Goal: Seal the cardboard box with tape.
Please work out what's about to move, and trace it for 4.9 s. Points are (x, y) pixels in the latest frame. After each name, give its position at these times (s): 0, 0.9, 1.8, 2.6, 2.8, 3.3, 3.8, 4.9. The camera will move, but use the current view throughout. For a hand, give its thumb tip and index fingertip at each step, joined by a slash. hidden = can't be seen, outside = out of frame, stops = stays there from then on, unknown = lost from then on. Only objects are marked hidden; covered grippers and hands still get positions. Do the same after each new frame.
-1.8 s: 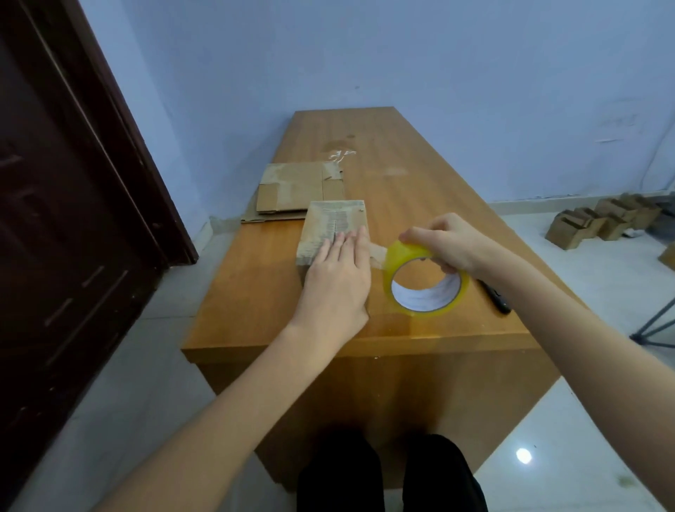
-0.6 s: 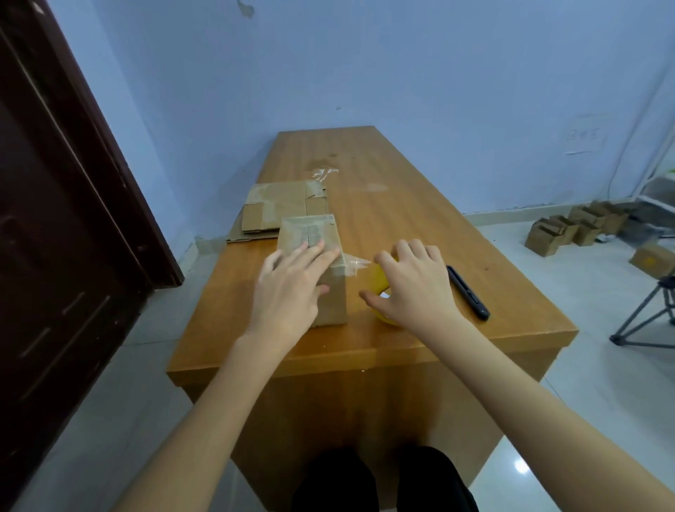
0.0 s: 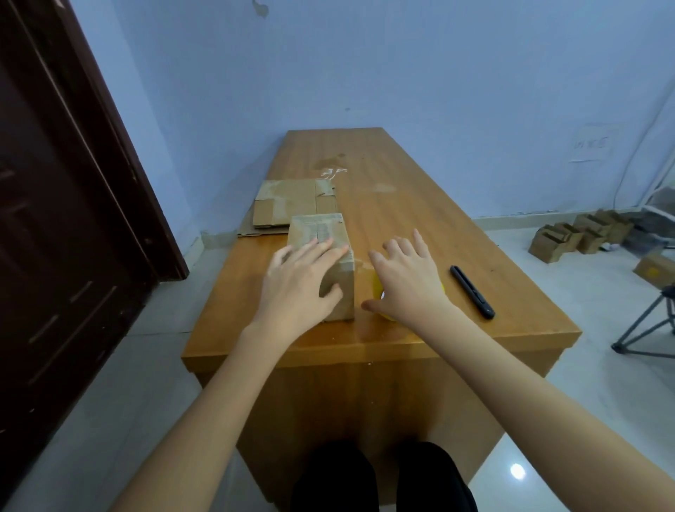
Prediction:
left hand: (340, 276)/(346, 236) (348, 284)/(346, 236) (344, 298)/(348, 235) (350, 296)/(349, 236) (350, 298)/(349, 238) (350, 297)/(348, 238) (354, 295)/(350, 237) (347, 287)/(350, 234)
right hand: (355, 300)/(368, 247) (375, 325)/(378, 283) (321, 294)/(365, 244) (330, 302)/(362, 250) (333, 307)/(365, 249) (328, 304)/(363, 252) (369, 278)/(367, 249) (461, 288)/(479, 289)

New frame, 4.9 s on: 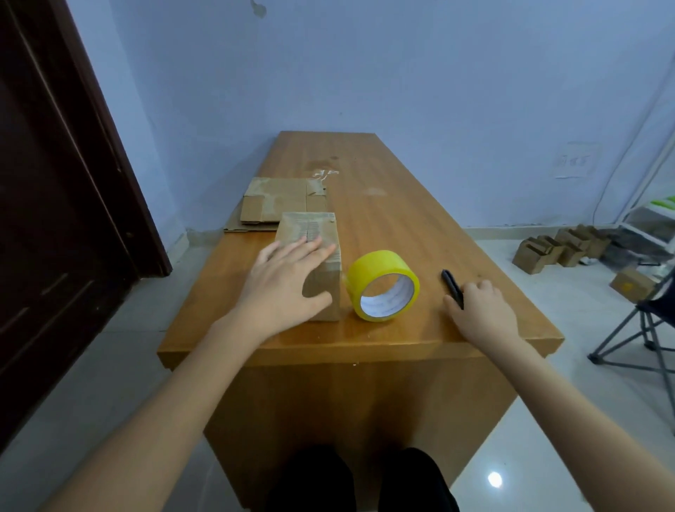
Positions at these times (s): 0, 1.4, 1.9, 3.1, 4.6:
black utility knife: (457, 292) (383, 276) (375, 275) (414, 279) (444, 278)
left hand: (334, 286)/(339, 233) (319, 277)/(334, 238) (321, 275)/(333, 237) (321, 276)/(336, 235) (326, 284)/(335, 242)
right hand: (447, 293)/(464, 295) (387, 266)/(380, 271) (381, 266)/(374, 285) (426, 277)/(407, 284) (448, 279)/(455, 287)

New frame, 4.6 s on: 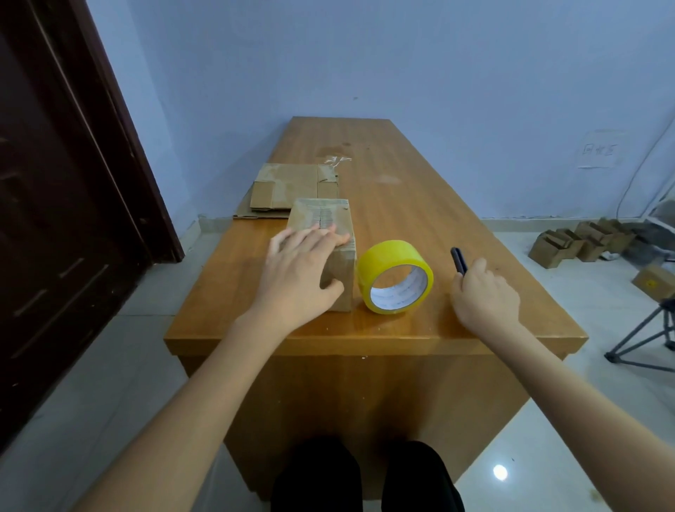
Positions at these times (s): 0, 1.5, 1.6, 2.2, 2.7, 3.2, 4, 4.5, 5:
yellow tape roll: (394, 277) (407, 290) (408, 292) (417, 280) (444, 289) (432, 296) stops
black utility knife: (463, 268) (464, 293) stops
left hand: (338, 272)/(348, 228) (344, 274)/(348, 228) (344, 273)/(348, 228) (365, 242)/(352, 236) (365, 256)/(348, 233) (339, 276)/(345, 224) (286, 269)/(317, 244) (297, 258)/(310, 243) (298, 259)/(308, 243)
right hand: (466, 269)/(473, 278) (364, 258)/(362, 272) (367, 256)/(364, 270) (407, 250)/(409, 259) (416, 317)/(412, 304) (390, 284)/(408, 250) (362, 263)/(344, 243) (352, 254)/(344, 248) (345, 255)/(348, 248)

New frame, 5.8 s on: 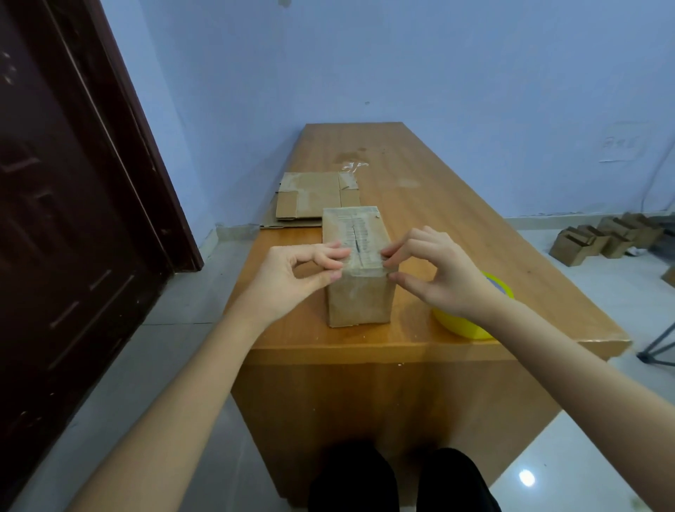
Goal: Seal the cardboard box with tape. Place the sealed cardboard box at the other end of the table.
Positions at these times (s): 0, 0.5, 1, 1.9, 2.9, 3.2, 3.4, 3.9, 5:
small taped cardboard box: (358, 265) (365, 269) (366, 266) (370, 268) (371, 268) (367, 265) (367, 267) (352, 254) (424, 189)
left hand: (339, 275)/(347, 263) (360, 260)/(349, 251) (352, 284)/(345, 261) (354, 270)/(355, 251) (359, 190)/(369, 192) (376, 195)/(362, 195) (378, 199)/(355, 217) (355, 168)/(334, 181) (394, 202)/(383, 188)
right hand: (390, 276)/(388, 268) (376, 263)/(384, 260) (387, 282)/(387, 260) (379, 276)/(386, 260) (396, 238)/(415, 255) (387, 244)/(399, 273) (389, 244)/(393, 270) (387, 216)/(395, 248) (459, 210)/(470, 192)

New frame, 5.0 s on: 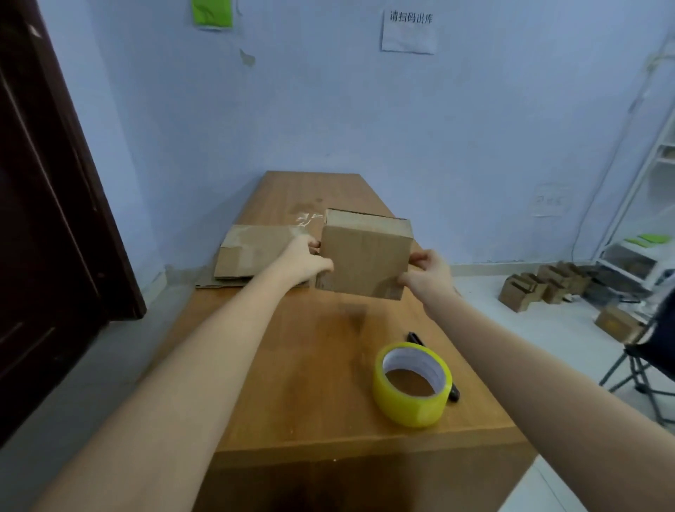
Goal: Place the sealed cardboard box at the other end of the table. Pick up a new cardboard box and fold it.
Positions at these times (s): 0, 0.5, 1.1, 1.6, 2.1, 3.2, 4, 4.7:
small taped cardboard box: (364, 255) (377, 261) (374, 243) (371, 224) (371, 218) stops
foldable cardboard box with torn flaps: (262, 250) (262, 250) (262, 250) (262, 250) (262, 250) (266, 251) (272, 246) (283, 250)
left hand: (333, 268)/(324, 252) (354, 276)/(337, 269) (346, 257)/(334, 240) (350, 234)/(338, 228) (343, 229)/(333, 219) (239, 245)/(225, 251) (242, 239)/(225, 245) (261, 252)/(207, 231)
right hand: (399, 277)/(408, 260) (400, 273)/(413, 261) (397, 255)/(404, 247) (390, 234)/(395, 232) (397, 225)/(404, 226) (289, 246)/(306, 254) (307, 235)/(321, 231) (318, 228)/(318, 214)

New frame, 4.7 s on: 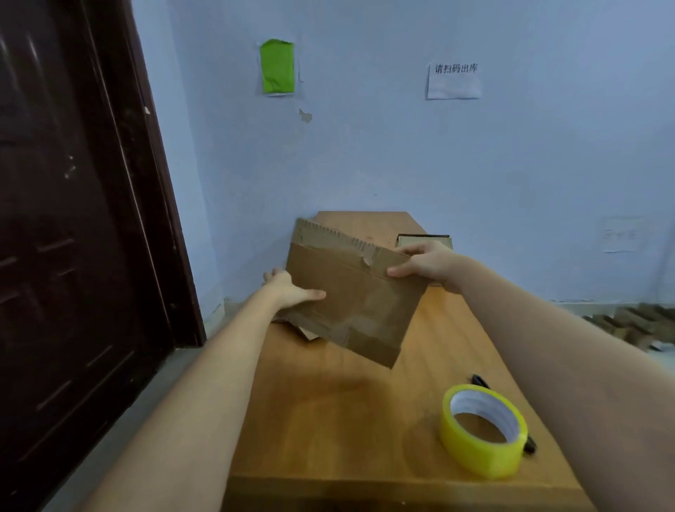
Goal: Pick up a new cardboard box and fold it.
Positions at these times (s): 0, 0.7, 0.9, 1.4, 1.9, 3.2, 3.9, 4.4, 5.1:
foldable cardboard box with torn flaps: (351, 291) (346, 313) (342, 333) (351, 353) (354, 360) (359, 369) stops
left hand: (331, 292)/(282, 272) (298, 309)/(279, 303) (297, 330)/(277, 321) (318, 353)/(303, 332) (325, 369)/(308, 338) (297, 305)/(305, 324) (309, 315)/(314, 322) (318, 361)/(296, 313) (320, 356)/(313, 317)
right hand: (385, 272)/(384, 258) (385, 317)/(415, 301) (375, 329)/(412, 314) (382, 347)/(410, 324) (397, 359)/(402, 334) (429, 291)/(399, 341) (408, 318)/(396, 322) (396, 367)/(403, 311) (397, 364)/(396, 315)

